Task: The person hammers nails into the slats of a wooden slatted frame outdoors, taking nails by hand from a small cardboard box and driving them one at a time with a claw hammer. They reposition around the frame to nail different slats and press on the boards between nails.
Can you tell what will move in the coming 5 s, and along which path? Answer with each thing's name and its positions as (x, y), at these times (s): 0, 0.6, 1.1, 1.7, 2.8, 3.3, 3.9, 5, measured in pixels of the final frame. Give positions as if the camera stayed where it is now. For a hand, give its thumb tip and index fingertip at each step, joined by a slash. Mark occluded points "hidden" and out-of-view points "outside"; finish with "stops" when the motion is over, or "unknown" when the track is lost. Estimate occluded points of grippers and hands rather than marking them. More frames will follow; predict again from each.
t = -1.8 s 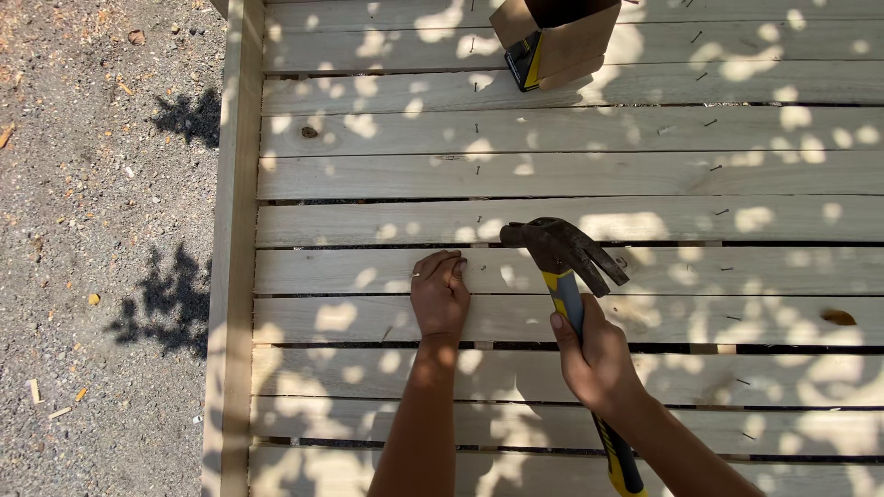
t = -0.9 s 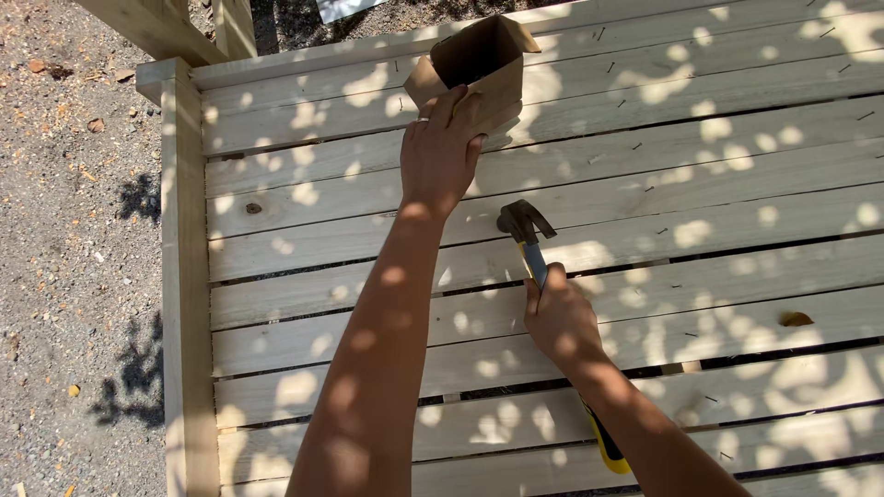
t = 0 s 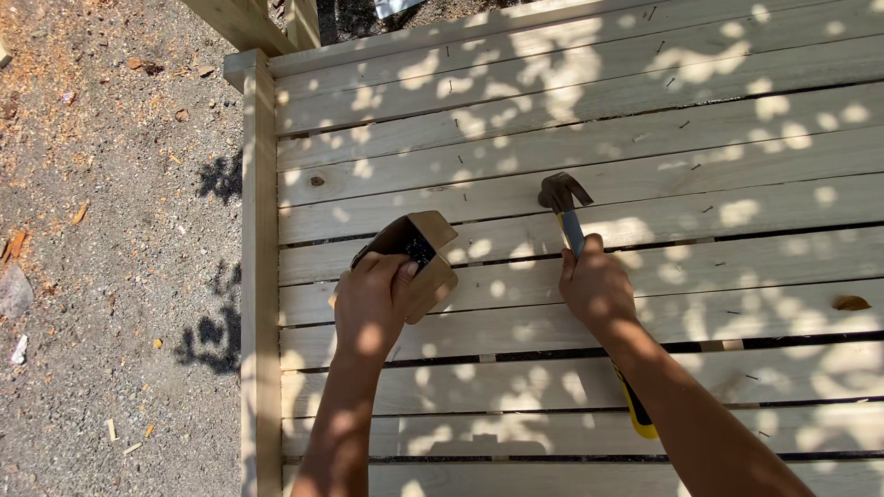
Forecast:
claw hammer with yellow and grey handle: (577, 246) (581, 238) (579, 239) (581, 242) (581, 319) (555, 366) (540, 365) (567, 340)
left hand: (413, 277)/(406, 272) (416, 243)/(420, 239) (469, 326)/(468, 317) (477, 320)/(475, 323) (484, 324)/(480, 325) (479, 336)/(473, 324) (465, 343)/(469, 322) (398, 223)/(407, 220)
right hand: (565, 248)/(588, 253) (569, 244)/(590, 249) (566, 245)/(587, 250) (566, 247)/(587, 252) (562, 325)/(580, 332) (544, 379)/(556, 358) (534, 374)/(546, 357) (549, 346)/(568, 357)

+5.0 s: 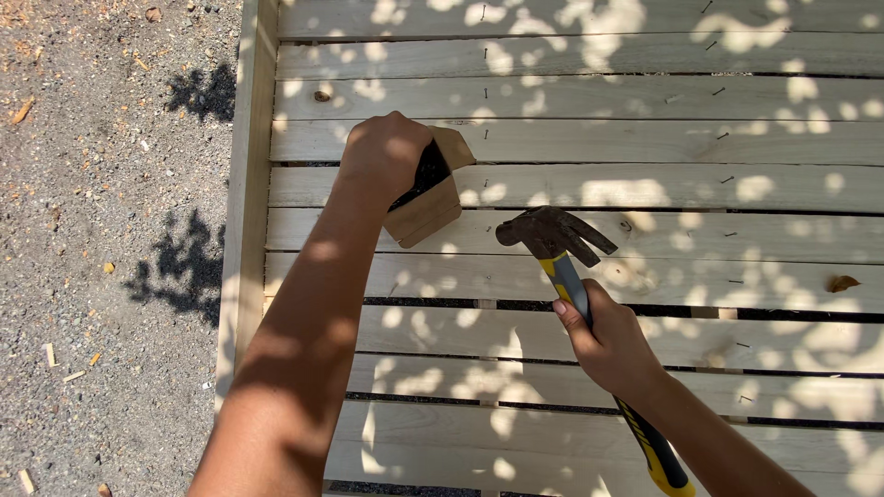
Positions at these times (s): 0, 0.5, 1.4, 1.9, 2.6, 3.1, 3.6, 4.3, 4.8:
claw hammer with yellow and grey handle: (576, 301) (584, 367) (576, 381) (580, 379) (595, 408) (559, 393) (583, 310) (587, 324) (579, 332)
small metal nail: hidden (468, 318) (484, 327) (488, 331) hidden hidden hidden hidden hidden
left hand: (405, 155)/(415, 153) (461, 326)/(465, 319) (481, 331)/(476, 323) (487, 337)/(474, 319) (461, 348)/(466, 331) (459, 348)/(464, 331) (413, 159)/(411, 164) (406, 170)/(408, 169) (405, 160)/(415, 152)
right hand: (558, 305)/(574, 318) (570, 374)/(580, 360) (564, 386)/(579, 373) (567, 387)/(578, 378) (565, 409)/(566, 398) (546, 393)/(548, 383) (562, 316)/(575, 328) (570, 331)/(581, 348) (561, 338)/(576, 354)

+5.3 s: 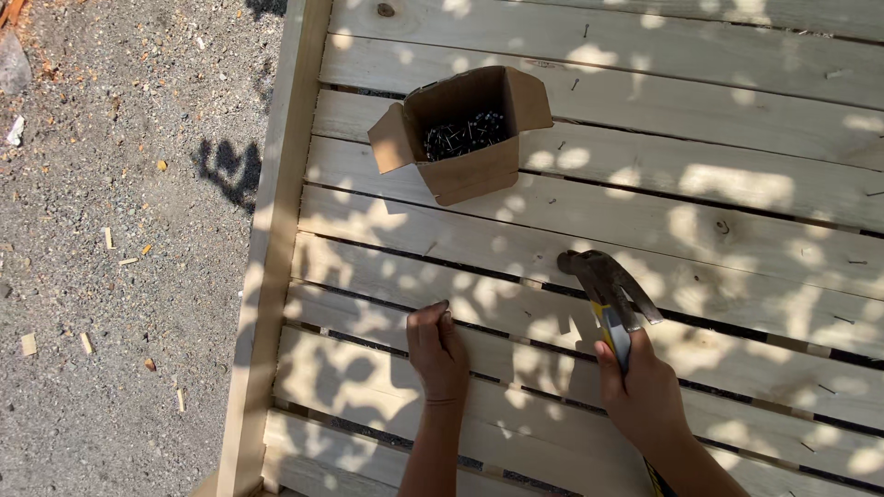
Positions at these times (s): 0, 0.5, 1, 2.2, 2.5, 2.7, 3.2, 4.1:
claw hammer with yellow and grey handle: (619, 342) (614, 340) (620, 315) (616, 320) (615, 326) (612, 378) (584, 466) (603, 420)
small metal nail: (447, 309) (450, 301) (469, 307) (524, 353) stops
left hand: (440, 315)/(437, 306) (450, 306)/(448, 288) (462, 316)/(467, 306) (522, 356)/(516, 354) (523, 363)/(523, 364) (523, 363)/(520, 363) (526, 360)/(521, 360) (489, 382)/(496, 349)
right hand: (598, 347)/(619, 340) (594, 339)/(616, 330) (606, 325)/(635, 325) (600, 335)/(630, 331) (600, 334)/(628, 330) (591, 371)/(609, 366) (563, 465)/(584, 465) (576, 412)/(596, 414)

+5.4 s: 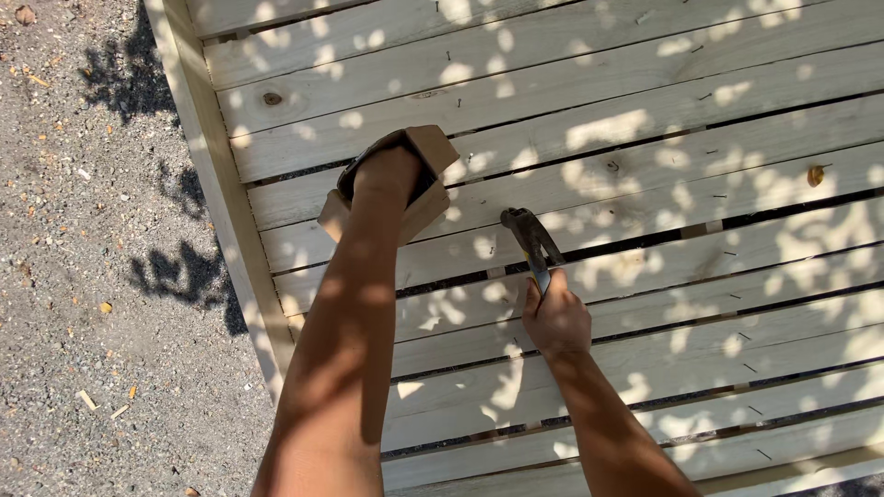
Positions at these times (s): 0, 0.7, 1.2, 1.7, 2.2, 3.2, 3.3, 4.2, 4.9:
claw hammer with yellow and grey handle: (544, 280) (543, 273) (542, 252) (611, 381) (599, 388) (599, 390) (600, 390) (590, 414) (571, 322)
small metal nail: hidden (400, 234) (496, 367) (515, 354) (513, 350) (516, 349) (517, 349) hidden hidden
left hand: (400, 176)/(404, 173) (411, 236)/(399, 241) (492, 367)/(490, 361) (514, 352)/(509, 350) (512, 347)/(507, 346) (515, 349)/(513, 347) (514, 348)/(513, 347) (498, 373)/(495, 341) (503, 382)/(498, 350)
right hand: (531, 284)/(549, 282) (532, 276)/(549, 272) (528, 259)/(546, 262) (594, 385)/(607, 387) (584, 392)/(599, 386) (583, 393)/(599, 387) (585, 396)/(600, 393) (572, 418)/(588, 408) (554, 320)/(566, 324)

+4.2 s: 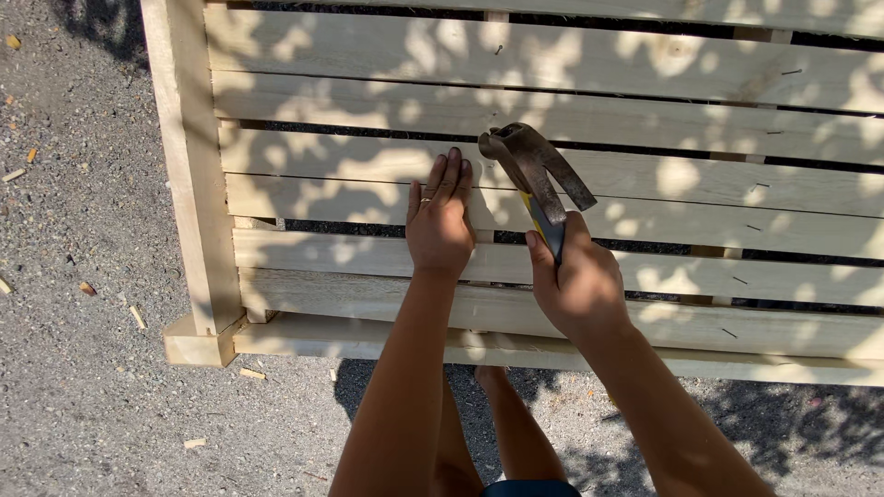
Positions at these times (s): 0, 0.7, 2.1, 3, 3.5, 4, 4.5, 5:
claw hammer with yellow and grey handle: (555, 242) (564, 142) (545, 202) (556, 173) (555, 143) (562, 134) (563, 130) (593, 299)
small cardboard box of nails: hidden hidden (467, 84) (446, 53) stops
small metal nail: hidden hidden hidden hidden (444, 192) (482, 206) (483, 209) (495, 206)
left hand: (459, 203)/(466, 162) (461, 211)/(467, 173) (470, 92)/(469, 96) (457, 76)/(454, 70) (451, 196)/(443, 176) (480, 203)/(475, 207) (480, 203)/(479, 205) (490, 209)/(486, 210)
right hand: (533, 240)/(554, 238) (545, 134)/(556, 148) (533, 194)/(562, 191) (539, 167)/(559, 170) (538, 138)/(558, 147) (543, 125)/(561, 133) (545, 112)/(564, 119) (566, 296)/(580, 304)

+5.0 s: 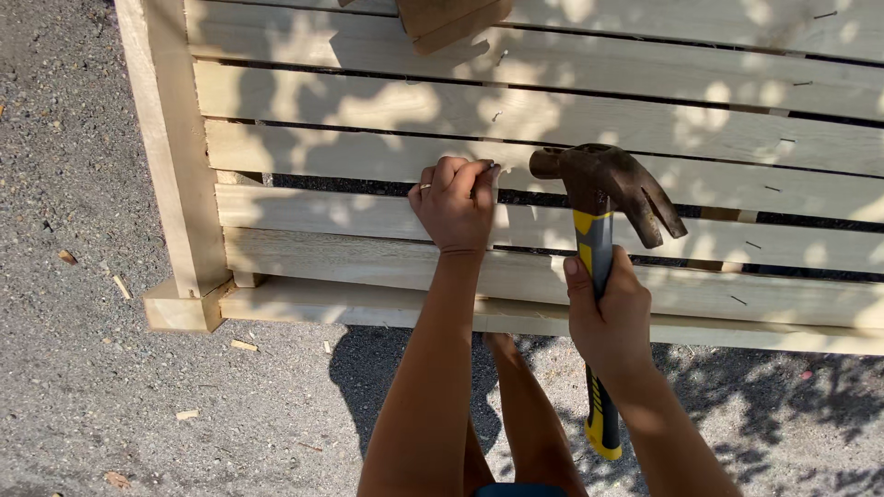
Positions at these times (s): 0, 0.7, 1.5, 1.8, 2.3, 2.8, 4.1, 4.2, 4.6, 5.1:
claw hammer with yellow and grey handle: (597, 262) (551, 242) (565, 124) (559, 130) (563, 130) (567, 128) (564, 109) (574, 123) (568, 319) (574, 335)
left hand: (490, 170)/(485, 171) (461, 204)/(453, 164) (438, 121)/(442, 93) outside outside (483, 47)/(483, 37) (486, 222)/(479, 222) (489, 224)/(481, 221) (487, 222)/(485, 220) (458, 243)/(463, 211)
right hand: (569, 259)/(582, 268) (535, 240)/(555, 239) (544, 113)/(562, 130) (541, 127)/(556, 141) (542, 128)/(559, 143) (547, 122)/(566, 137) (542, 91)/(563, 105) (548, 104)/(564, 123) (544, 317)/(559, 306) (548, 329)/(569, 300)

